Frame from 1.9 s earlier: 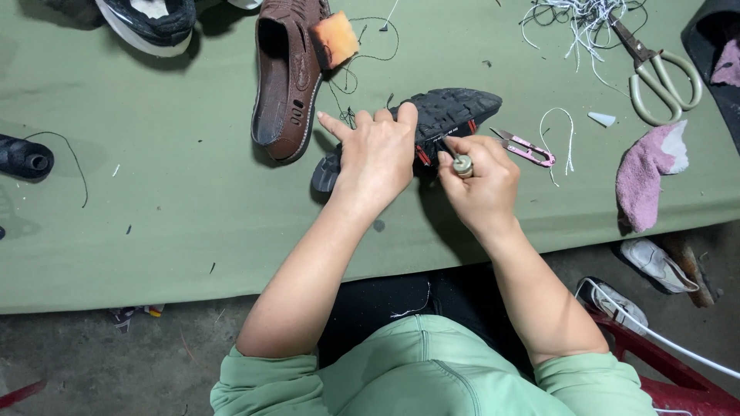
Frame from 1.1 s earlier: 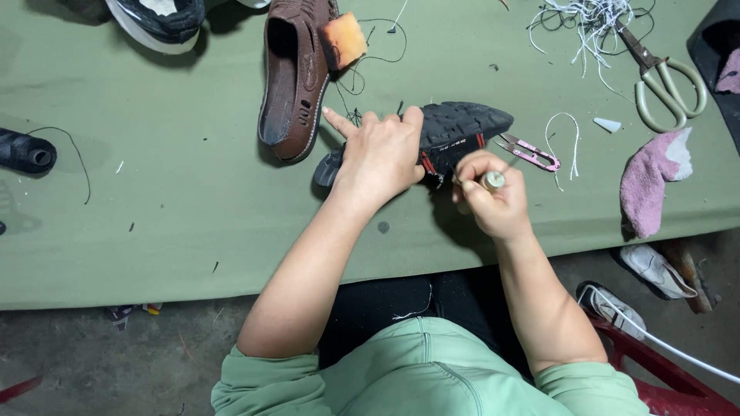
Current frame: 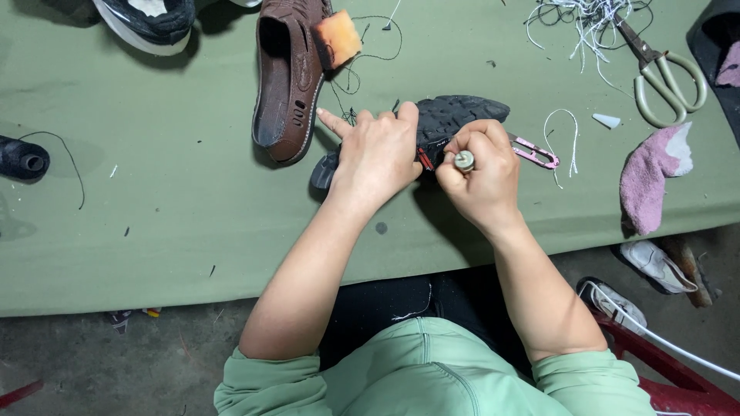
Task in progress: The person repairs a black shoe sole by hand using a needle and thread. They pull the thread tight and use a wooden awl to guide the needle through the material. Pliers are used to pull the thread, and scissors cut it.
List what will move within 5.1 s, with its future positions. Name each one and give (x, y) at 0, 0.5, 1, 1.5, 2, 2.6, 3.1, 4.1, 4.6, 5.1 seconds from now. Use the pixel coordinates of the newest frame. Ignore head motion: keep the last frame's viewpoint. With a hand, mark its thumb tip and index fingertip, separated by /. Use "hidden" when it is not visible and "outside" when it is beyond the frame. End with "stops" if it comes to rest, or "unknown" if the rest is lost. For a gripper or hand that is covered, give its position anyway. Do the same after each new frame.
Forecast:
black slide sandal with red stripes: (425, 134) (424, 136) (424, 133) (421, 134) (420, 132) (423, 123) (421, 123) (422, 128) (414, 126) (401, 137)
wooden-handled awl: (465, 161) (482, 201) (461, 164) (475, 165) (568, 252) (474, 162) (471, 146) (605, 281) (643, 321) (601, 233)
black sewing thread: hidden hidden hidden hidden (473, 174) hidden hidden (510, 197) (516, 203) (483, 136)
left hand: (412, 159)/(400, 135) (411, 158)/(397, 131) (412, 158)/(400, 125) (401, 150)/(399, 126) (403, 146)/(397, 115) (406, 145)/(399, 115) (408, 148)/(399, 119) (407, 146)/(395, 120) (403, 149)/(390, 118) (406, 154)/(396, 136)
right hand: (454, 155)/(450, 152) (457, 202)/(455, 201) (439, 151)/(451, 139) (450, 160)/(446, 157) (526, 255)/(528, 258) (448, 147)/(455, 129) (454, 139)/(452, 138) (571, 267)/(569, 288) (595, 294)/(593, 307) (573, 211)/(582, 187)

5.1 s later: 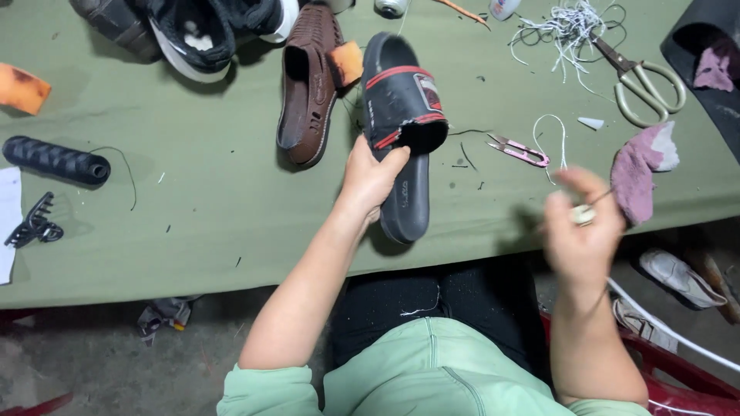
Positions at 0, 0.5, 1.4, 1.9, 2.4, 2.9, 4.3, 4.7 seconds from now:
black slide sandal with red stripes: (399, 136) (421, 152) (433, 185) (423, 175) (425, 177) (431, 170) (439, 158) (440, 156)
wooden-handled awl: (583, 214) (485, 238) (539, 168) (453, 150) (470, 123) (504, 131) (448, 219) (447, 218)
black sewing thread: (468, 132) (471, 132) (444, 133) (419, 143) (426, 148) hidden (434, 133) (434, 133)
left hand: (404, 149)/(395, 138) (427, 152)/(415, 155) (395, 209)/(387, 163) (420, 196)/(404, 187) (421, 198)/(410, 184) (420, 189)/(411, 175) (415, 181)/(407, 164) (415, 179)/(407, 163)
right hand: (556, 196)/(562, 174) (462, 230)/(461, 203) (518, 184)/(501, 163) (426, 151)/(431, 143) (435, 127)/(441, 136) (468, 117)/(485, 139) (449, 233)/(447, 212) (449, 232)/(448, 211)

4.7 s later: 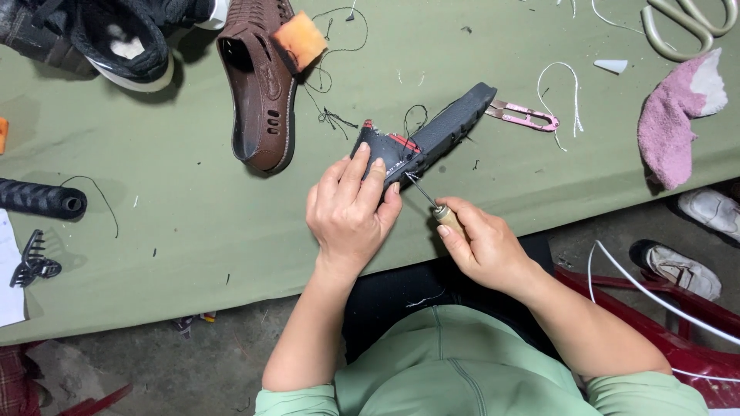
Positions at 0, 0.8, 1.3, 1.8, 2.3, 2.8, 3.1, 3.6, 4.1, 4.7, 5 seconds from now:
black slide sandal with red stripes: (419, 150) (418, 151) (418, 150) (416, 144) (413, 138) (412, 136) (411, 135) stops
wooden-handled awl: (441, 213) (446, 211) (445, 216) (442, 211) (438, 204) (437, 203) (434, 200) (436, 195) (431, 205) (433, 200) (434, 197)
right hand: (444, 229)/(441, 204) (447, 227)/(444, 197) (448, 228)/(445, 198) (440, 227)/(438, 196) (433, 216)/(433, 189) (430, 214)/(432, 192) (423, 210)/(426, 191) (428, 207)/(430, 184) (431, 215)/(417, 204) (430, 216)/(421, 201) (426, 208)/(428, 185)

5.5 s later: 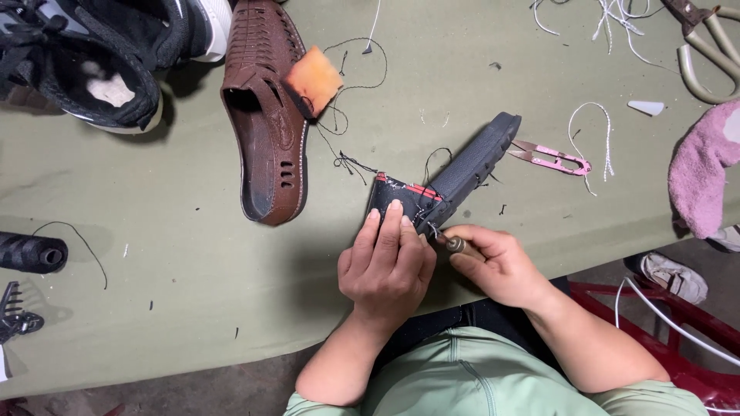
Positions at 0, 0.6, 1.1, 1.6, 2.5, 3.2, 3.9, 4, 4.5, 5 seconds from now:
black slide sandal with red stripes: (437, 194) (435, 197) (435, 197) (436, 198) (441, 200) (449, 205) (461, 219) (459, 222) (456, 215) (453, 215)
black sewing thread: (438, 151) (438, 151) (438, 151) (438, 151) (438, 151) (438, 151) (463, 147) (466, 147) (462, 147) (422, 172)
left hand: (417, 239)/(409, 221) (417, 241)/(409, 223) (416, 242)/(408, 223) (416, 243)/(408, 222) (419, 243)/(413, 224) (425, 251)/(419, 232) (436, 214)/(464, 221) (442, 215)/(467, 220) (445, 215)/(443, 212) (366, 256)/(341, 257)
right hand: (452, 258)/(442, 239) (456, 252)/(442, 258) (460, 251)/(441, 258) (451, 256)/(437, 244) (464, 246)/(443, 259) (449, 259)/(441, 255) (442, 254)/(451, 238) stops

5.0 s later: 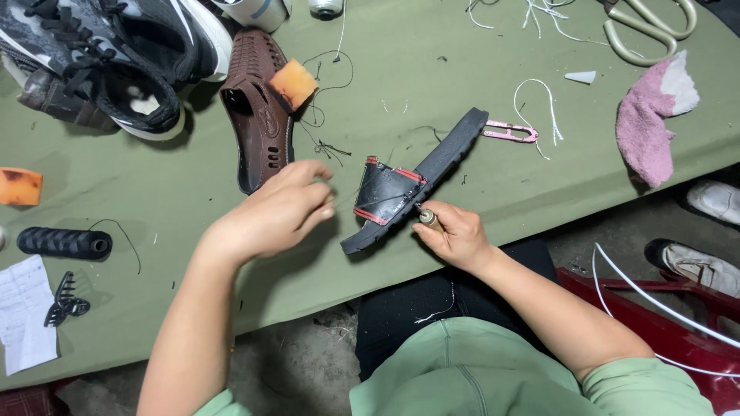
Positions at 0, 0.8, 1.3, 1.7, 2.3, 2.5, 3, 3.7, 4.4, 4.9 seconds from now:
black sewing thread: (391, 154) (384, 196) (348, 203) (362, 190) (298, 203) (300, 202) (287, 203) (302, 204) (314, 216) hidden
left hand: (333, 212)/(315, 217) (382, 160)/(383, 161) (243, 171)/(247, 175) (307, 191)/(312, 180) (394, 190)/(388, 188) (396, 196)/(386, 196) (382, 191)/(375, 200) (381, 211)/(378, 212) (414, 253)/(405, 252) (380, 217)/(363, 207)

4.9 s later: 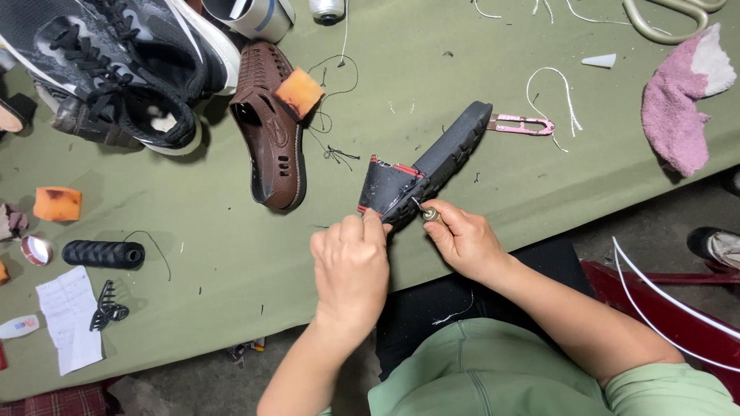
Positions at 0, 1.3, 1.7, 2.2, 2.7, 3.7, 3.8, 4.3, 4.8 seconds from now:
black slide sandal with red stripes: (420, 179) (422, 178) (421, 180) (429, 184) (430, 189) stops
wooden-handled awl: (429, 214) (430, 216) (440, 225) (448, 233) (452, 240) (460, 237) (460, 237) (461, 240) (455, 237)
left hand: (388, 223)/(370, 214) (402, 212)/(382, 192) (399, 214)/(385, 198) (402, 220)/(389, 205) (400, 225)/(389, 207) (398, 227)/(391, 208) (399, 227)/(392, 207) (406, 221)/(397, 211) (393, 230)/(380, 237)
right hand: (430, 224)/(425, 210) (429, 225)/(424, 209) (439, 235)/(435, 220) (450, 244)/(446, 231) (457, 242)/(442, 245) (462, 247)/(458, 234) (458, 253)/(463, 231) (461, 253)/(461, 238) (454, 249)/(455, 233)

